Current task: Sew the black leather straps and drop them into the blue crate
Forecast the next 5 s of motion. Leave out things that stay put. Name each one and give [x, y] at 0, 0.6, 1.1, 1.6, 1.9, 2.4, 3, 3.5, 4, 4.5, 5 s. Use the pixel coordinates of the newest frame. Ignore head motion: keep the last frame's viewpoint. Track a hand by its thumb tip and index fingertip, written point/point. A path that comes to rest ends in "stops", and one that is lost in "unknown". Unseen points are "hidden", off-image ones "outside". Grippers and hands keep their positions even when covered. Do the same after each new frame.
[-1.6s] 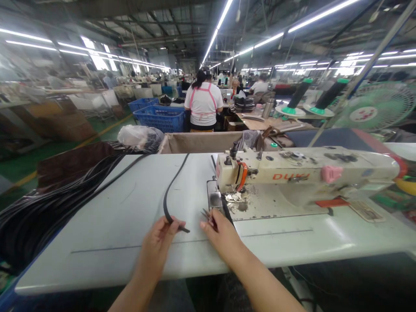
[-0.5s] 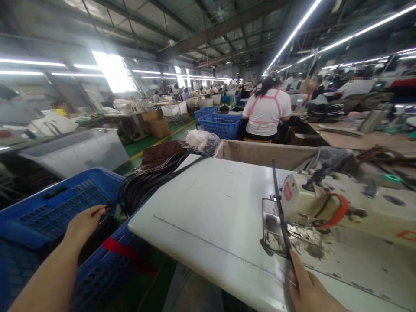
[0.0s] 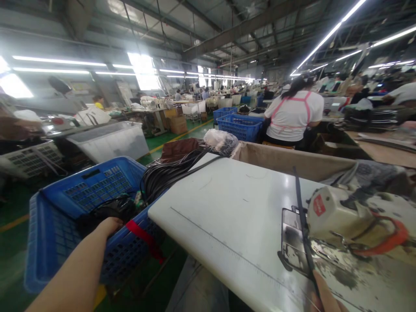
black leather strap: hidden [306, 236] [306, 239] [310, 257] [310, 257] [314, 267] [312, 255] [309, 244] [304, 235] [299, 230] [285, 192]

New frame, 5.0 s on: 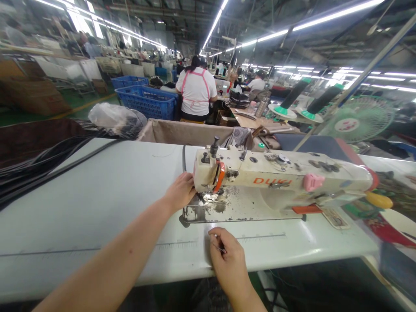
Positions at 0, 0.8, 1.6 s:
black leather strap: [184, 160] [180, 164] [181, 175]
left hand: [198, 187]/[203, 182] [191, 195]/[194, 195] [198, 215]/[200, 208]

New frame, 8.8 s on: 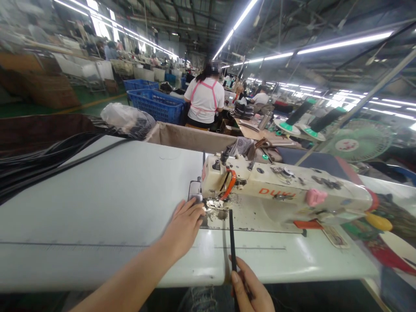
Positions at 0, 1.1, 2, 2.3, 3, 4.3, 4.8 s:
black leather strap: [203, 162] [200, 181] [197, 164] [182, 164] [149, 183] outside hidden
black leather strap: [233, 250] [206, 230] [207, 227] [206, 216] [204, 215] hidden hidden
small thread snips: hidden [214, 259] [217, 252] [211, 243] [175, 222] hidden hidden
left hand: [198, 219]/[206, 216] [202, 189]/[208, 179] [199, 177]/[197, 181] [190, 178]/[186, 181] [156, 222]/[154, 219] outside unknown
right hand: [233, 273]/[231, 258] [210, 258]/[208, 238] [212, 250]/[211, 232] [209, 244]/[203, 237] [176, 210]/[169, 225] unknown

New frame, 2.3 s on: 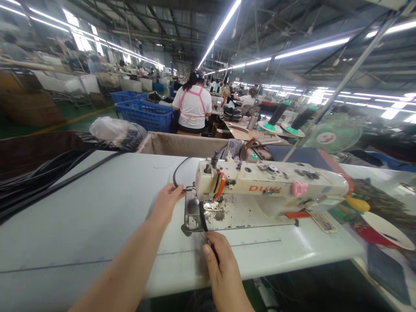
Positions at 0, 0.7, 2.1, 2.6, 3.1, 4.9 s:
black leather strap: [176, 171] [145, 193] outside hidden hidden hidden
black leather strap: [203, 218] [201, 217] hidden hidden [201, 202] [203, 217]
small thread snips: [209, 244] [174, 228] hidden hidden hidden hidden
left hand: [184, 184]/[182, 188] [154, 230]/[153, 228] outside unknown
right hand: [208, 244]/[201, 239] [174, 216]/[168, 232] unknown

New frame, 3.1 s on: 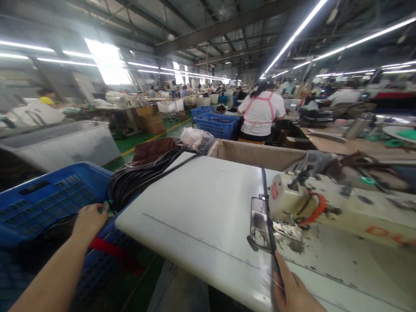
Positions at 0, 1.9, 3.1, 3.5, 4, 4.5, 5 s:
black leather strap: [269, 221] [274, 239] [268, 216] [268, 218] [262, 203] [248, 183] [241, 187]
right hand: [281, 275]/[274, 251] [280, 281]/[275, 254] [292, 287]/[282, 277] [292, 286]/[283, 278] [294, 289]/[285, 278] [294, 290]/[283, 279] [294, 291]/[283, 281]

